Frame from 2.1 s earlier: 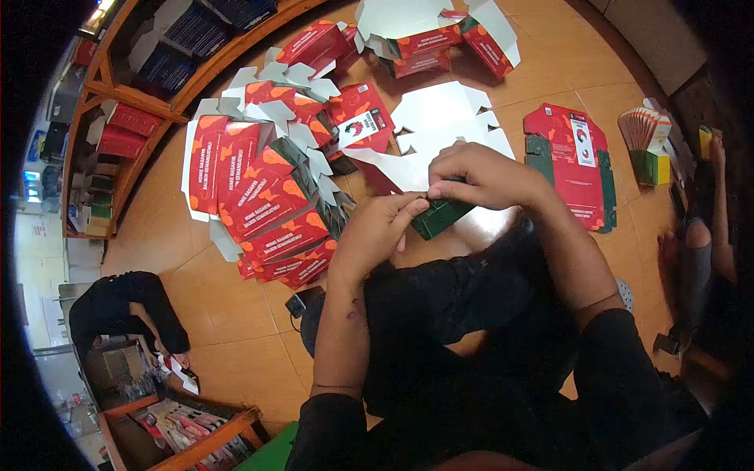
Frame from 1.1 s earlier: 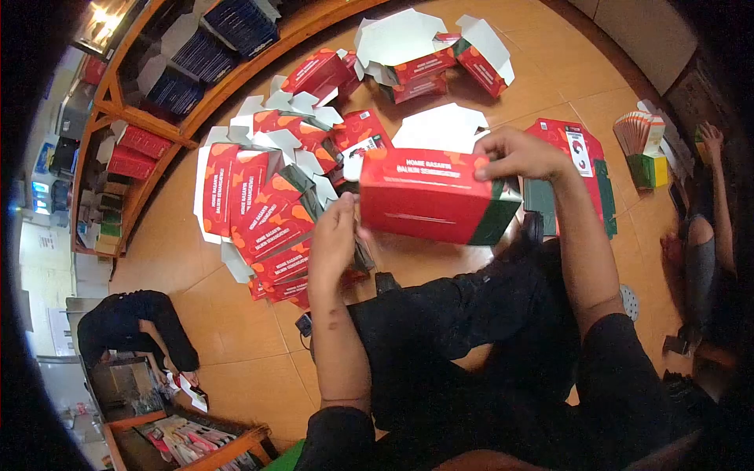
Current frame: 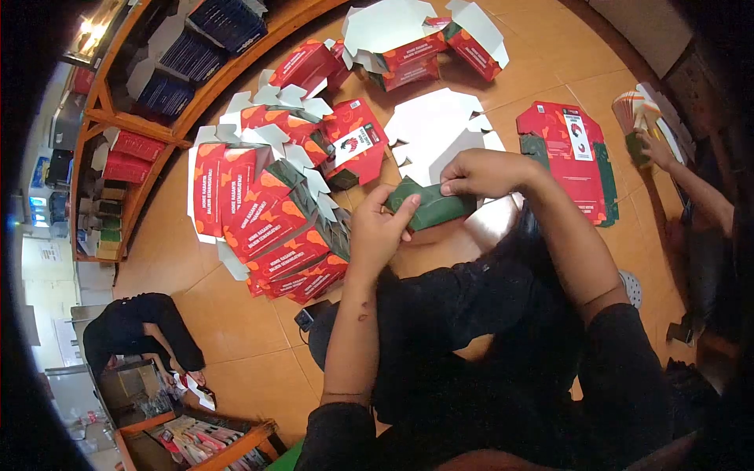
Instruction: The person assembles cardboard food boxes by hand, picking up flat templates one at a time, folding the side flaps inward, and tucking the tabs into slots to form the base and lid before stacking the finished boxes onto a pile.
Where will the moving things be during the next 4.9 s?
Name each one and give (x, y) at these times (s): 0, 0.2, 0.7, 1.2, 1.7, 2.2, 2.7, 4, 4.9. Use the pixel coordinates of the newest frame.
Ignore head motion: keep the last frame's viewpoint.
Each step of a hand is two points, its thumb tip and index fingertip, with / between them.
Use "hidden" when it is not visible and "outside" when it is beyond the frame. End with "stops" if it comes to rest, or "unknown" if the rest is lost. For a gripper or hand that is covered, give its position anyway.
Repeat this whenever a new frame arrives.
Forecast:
red and green cardboard food box: (438, 191) (438, 192) (444, 201) (398, 166) (402, 165) (389, 163) (378, 142) (370, 138) (388, 33)
red and green cardboard food box: (434, 124) (434, 124) (434, 124) (434, 124) (434, 124) (434, 124) (434, 124) (434, 124) (428, 160)
left hand: (415, 198)/(410, 197) (409, 191)/(403, 187) (429, 201)/(424, 201) (355, 186)/(356, 207) (374, 185)/(368, 206) (384, 194)/(376, 212) (341, 197)/(318, 184) (319, 177)/(332, 166) (309, 180)/(313, 166)
right hand: (444, 191)/(459, 197) (443, 191)/(455, 193) (440, 200)/(443, 195) (441, 131)/(427, 120) (425, 149)/(426, 133) (420, 163)/(416, 145) (436, 134)/(431, 125) (447, 121)/(441, 124) (440, 223)/(427, 201)

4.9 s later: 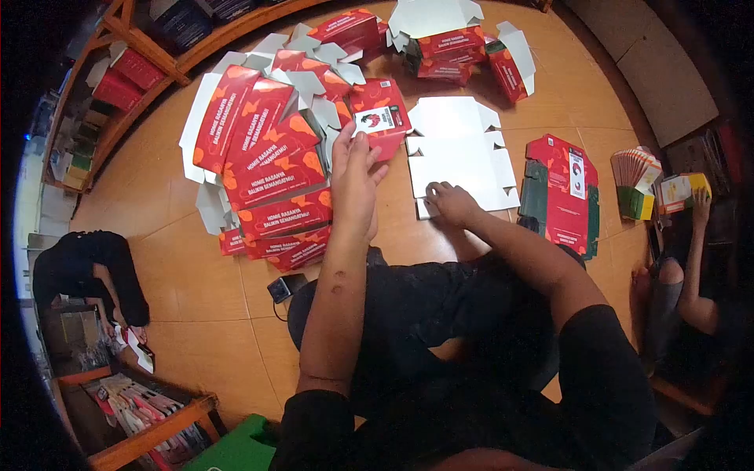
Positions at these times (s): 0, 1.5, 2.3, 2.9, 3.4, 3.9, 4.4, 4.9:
red and green cardboard food box: (459, 155) (496, 168) (498, 135) (473, 153) (469, 163) (474, 158) (482, 161) (490, 173)
left hand: (357, 134)/(354, 124) (456, 173)/(466, 188) (401, 154)/(400, 135) (434, 158)/(428, 157) (450, 171)/(446, 163) (373, 141)/(384, 152) (436, 173)/(430, 163) (441, 175)/(441, 173)
right hand: (437, 221)/(430, 196) (484, 131)/(487, 132) (504, 114)/(506, 133) (474, 146)/(478, 156) (464, 160)/(471, 165) (515, 161)/(511, 157) (487, 180)/(474, 165) (476, 179)/(483, 194)

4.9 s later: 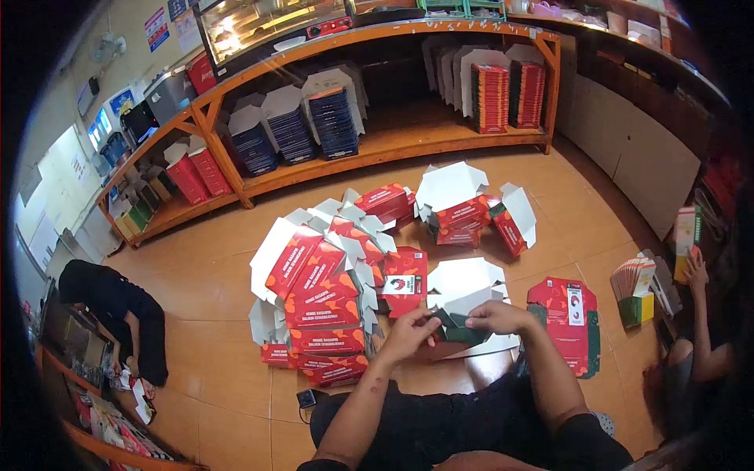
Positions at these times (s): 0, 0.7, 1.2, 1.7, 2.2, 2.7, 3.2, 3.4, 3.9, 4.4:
red and green cardboard food box: (459, 316) (462, 329) (462, 338) (454, 309) (446, 302) (429, 298) (428, 300) (431, 284) (442, 323) (424, 296)
left hand: (439, 321)/(439, 320) (445, 322)/(436, 322) (455, 339)/(450, 336) (436, 312)/(431, 316) (431, 311)/(424, 317) (437, 314)/(428, 319) (440, 318)/(433, 320) (442, 318)/(438, 313) (408, 298)/(409, 290) (384, 292)/(387, 287)
right hand: (465, 323)/(472, 334) (468, 337)/(469, 342) (467, 342)/(468, 341) (515, 265)/(509, 261) (468, 290)/(470, 283) (449, 310)/(448, 302) (449, 316)/(447, 308) (453, 303)/(451, 296) (482, 288)/(483, 277) (468, 295)/(463, 288)

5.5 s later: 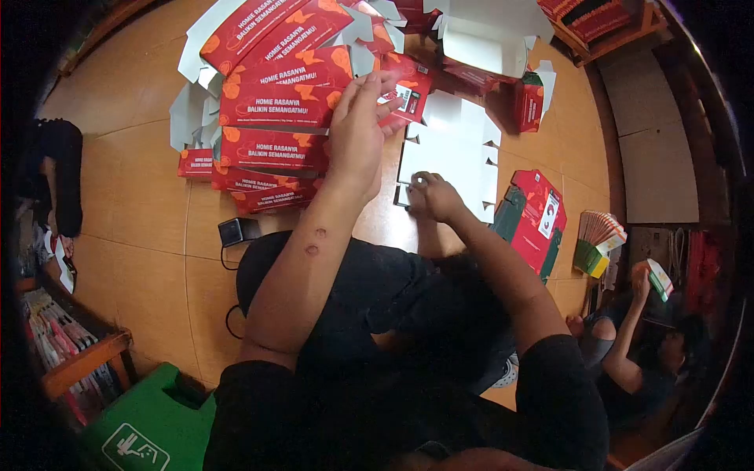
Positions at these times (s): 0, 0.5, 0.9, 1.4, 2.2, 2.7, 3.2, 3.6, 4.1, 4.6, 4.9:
red and green cardboard food box: (454, 153) (457, 184) (488, 156) (493, 185) (523, 184) (512, 167) (494, 169) (504, 162) (513, 153) (507, 189) (490, 195)
left hand: (371, 76)/(386, 74) (379, 82)/(395, 83) (472, 180)/(479, 120) (466, 170)/(459, 185) (469, 152)/(464, 144) (457, 145)/(455, 133) (454, 150)/(445, 147) (471, 175)/(472, 167) (434, 122)/(438, 136) (454, 165)/(445, 165) (452, 155)/(451, 163)
right hand: (414, 211)/(412, 186) (421, 200)/(419, 184) (547, 159)/(544, 149) (516, 154)/(511, 157) (529, 156)/(519, 166) (535, 160)/(525, 170) (512, 170)/(508, 176) (509, 175)/(508, 177) (529, 179)/(530, 178) (510, 197)/(497, 177) (489, 198)/(490, 191)

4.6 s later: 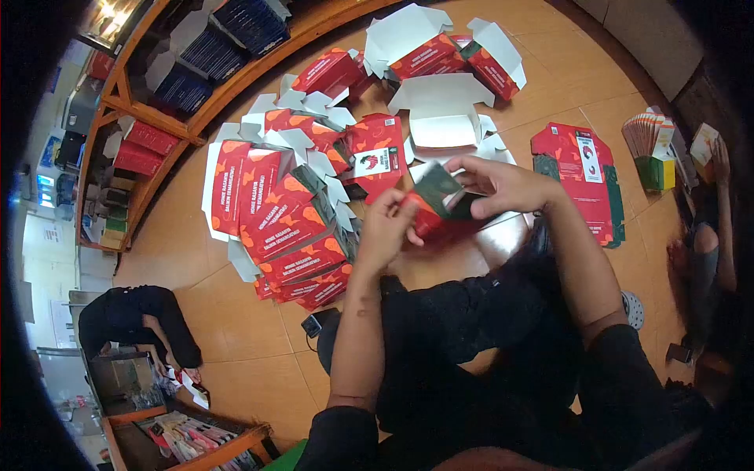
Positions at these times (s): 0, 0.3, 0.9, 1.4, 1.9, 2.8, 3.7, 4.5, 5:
red and green cardboard food box: (445, 206) (450, 214) (464, 213) (445, 189) (431, 175) (409, 161) (404, 115) (404, 131) (404, 131)
red and green cardboard food box: (459, 223) (459, 223) (459, 223) (459, 223) (459, 223) (459, 223) (459, 223) (459, 223) (383, 232)
left hand: (418, 203)/(417, 204) (413, 195)/(422, 198) (452, 209)/(439, 202) (430, 200)/(422, 206) (410, 195)/(407, 198) (338, 180)/(331, 173) (328, 186)/(341, 184) (318, 190)/(334, 178) (320, 190)/(335, 178)
right hand: (459, 208)/(445, 194) (470, 208)/(472, 198) (471, 214)/(479, 213) (480, 136)/(473, 126) (449, 164)/(442, 148) (471, 144)/(463, 140) (462, 108)/(455, 115) (449, 245)/(430, 222) (450, 246)/(443, 233)

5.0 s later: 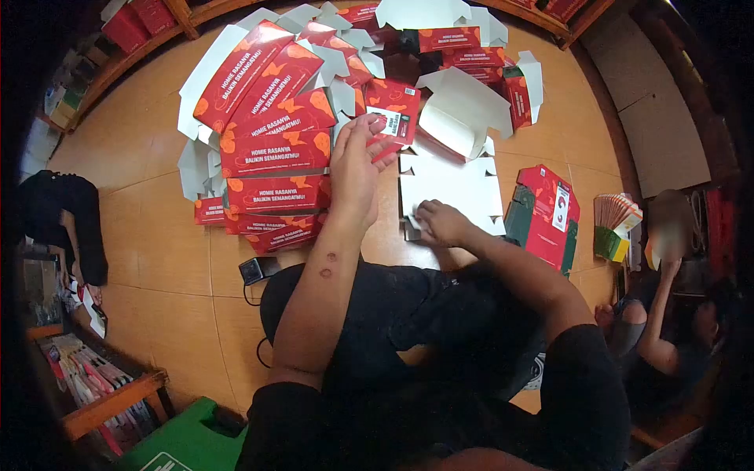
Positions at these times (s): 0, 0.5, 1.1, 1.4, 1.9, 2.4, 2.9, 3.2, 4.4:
red and green cardboard food box: (459, 113) (459, 113) (459, 113) (459, 113) (459, 113) (459, 113) (459, 113) (478, 143) (413, 2)
red and green cardboard food box: (454, 194) (449, 194) (448, 189) (450, 189) (473, 165) (488, 185) (493, 199) (518, 220) (457, 220)
left hand: (361, 120)/(373, 117) (378, 133)/(387, 131) (383, 132)/(390, 133) (386, 134)/(393, 132) (452, 178)/(445, 129) (450, 178)/(456, 192) (455, 187)/(455, 201) (463, 213)/(456, 224) (452, 207)/(445, 214)
right hand: (423, 233)/(419, 218) (436, 232)/(429, 219) (429, 248)/(421, 219) (428, 237)/(424, 216) (536, 150)/(532, 150) (526, 150)/(518, 149) (476, 182)/(474, 170) (489, 169)/(489, 154) (475, 214)/(468, 201)

